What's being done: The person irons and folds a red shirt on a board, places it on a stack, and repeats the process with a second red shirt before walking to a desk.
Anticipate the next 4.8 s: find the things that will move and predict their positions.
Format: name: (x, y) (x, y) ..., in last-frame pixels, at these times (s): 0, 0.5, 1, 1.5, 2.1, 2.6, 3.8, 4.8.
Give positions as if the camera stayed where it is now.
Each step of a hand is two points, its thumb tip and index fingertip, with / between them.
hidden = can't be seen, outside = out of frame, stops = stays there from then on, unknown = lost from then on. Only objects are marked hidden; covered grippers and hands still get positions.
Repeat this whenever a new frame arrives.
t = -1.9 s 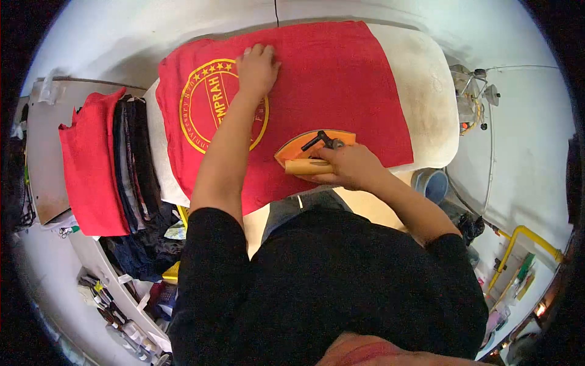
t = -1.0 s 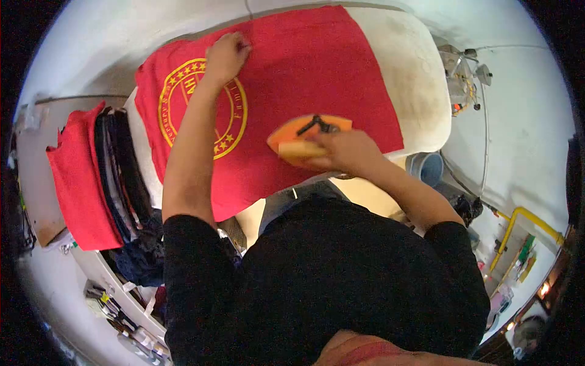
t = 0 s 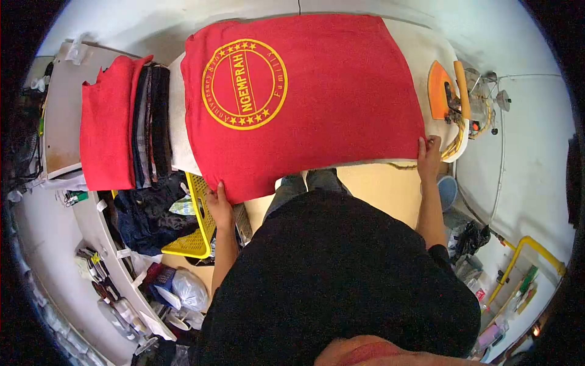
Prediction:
red T-shirt with yellow round logo: (303, 96) (309, 125) (302, 106) (302, 106) (303, 108) (307, 102) stops
orange steam iron: (447, 91) (447, 91) (446, 90) (304, 118) (185, 113) (256, 116) (405, 38) (412, 42)
left hand: (219, 181)/(219, 180) (237, 211)/(229, 208) (183, 119)/(183, 120) (179, 98)/(179, 99) (194, 158)/(193, 155) (180, 154)/(181, 152) (393, 15)/(391, 12) (254, 31)/(252, 29)
right hand: (421, 137)/(429, 135) (415, 179)/(423, 174) (455, 86)/(460, 81) (313, 101)/(321, 87) (183, 105)/(199, 93) (264, 134)/(274, 118) (404, 37)/(410, 44) (419, 37)/(424, 43)

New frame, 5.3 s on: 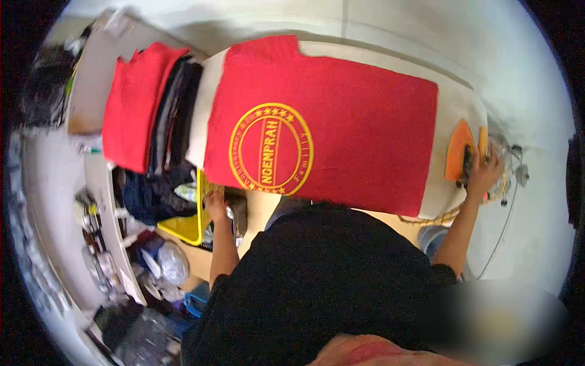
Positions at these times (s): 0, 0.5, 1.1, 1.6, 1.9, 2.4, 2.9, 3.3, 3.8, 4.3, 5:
orange steam iron: (464, 151) (434, 224) hidden hidden hidden hidden hidden hidden hidden hidden hidden
left hand: (217, 187)/(213, 186) (244, 240)/(240, 233) (298, 325)/(303, 321) (276, 330)/(279, 327) (281, 337)/(284, 334) (292, 344)/(296, 341) (273, 358)/(275, 355) (284, 358)/(286, 356) outside (272, 365)/(274, 364) outside
right hand: (477, 146)/(489, 142) (316, 213)/(311, 206) (230, 237)/(232, 232) (199, 272)/(199, 267) (209, 325)/(209, 323) (217, 318)/(217, 314) (221, 327)/(219, 324) (240, 363)/(240, 361) (226, 351)/(226, 349) (235, 347)/(235, 345) (223, 351)/(222, 349)

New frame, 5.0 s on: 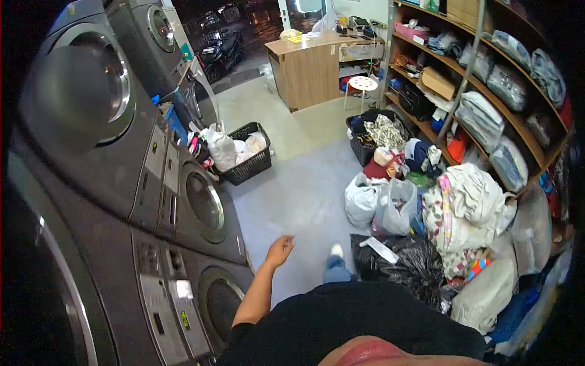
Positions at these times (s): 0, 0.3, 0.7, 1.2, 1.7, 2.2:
left hand: (292, 245)/(289, 240) (277, 220)/(275, 222) (253, 209)/(254, 215) (248, 125)/(247, 128) (279, 106)/(279, 106) (263, 61)/(262, 63)
right hand: (425, 316)/(426, 313) (399, 264)/(401, 265) (306, 107)/(306, 106) (364, 176)/(365, 177) (350, 102)/(351, 104) (336, 77)/(338, 81)

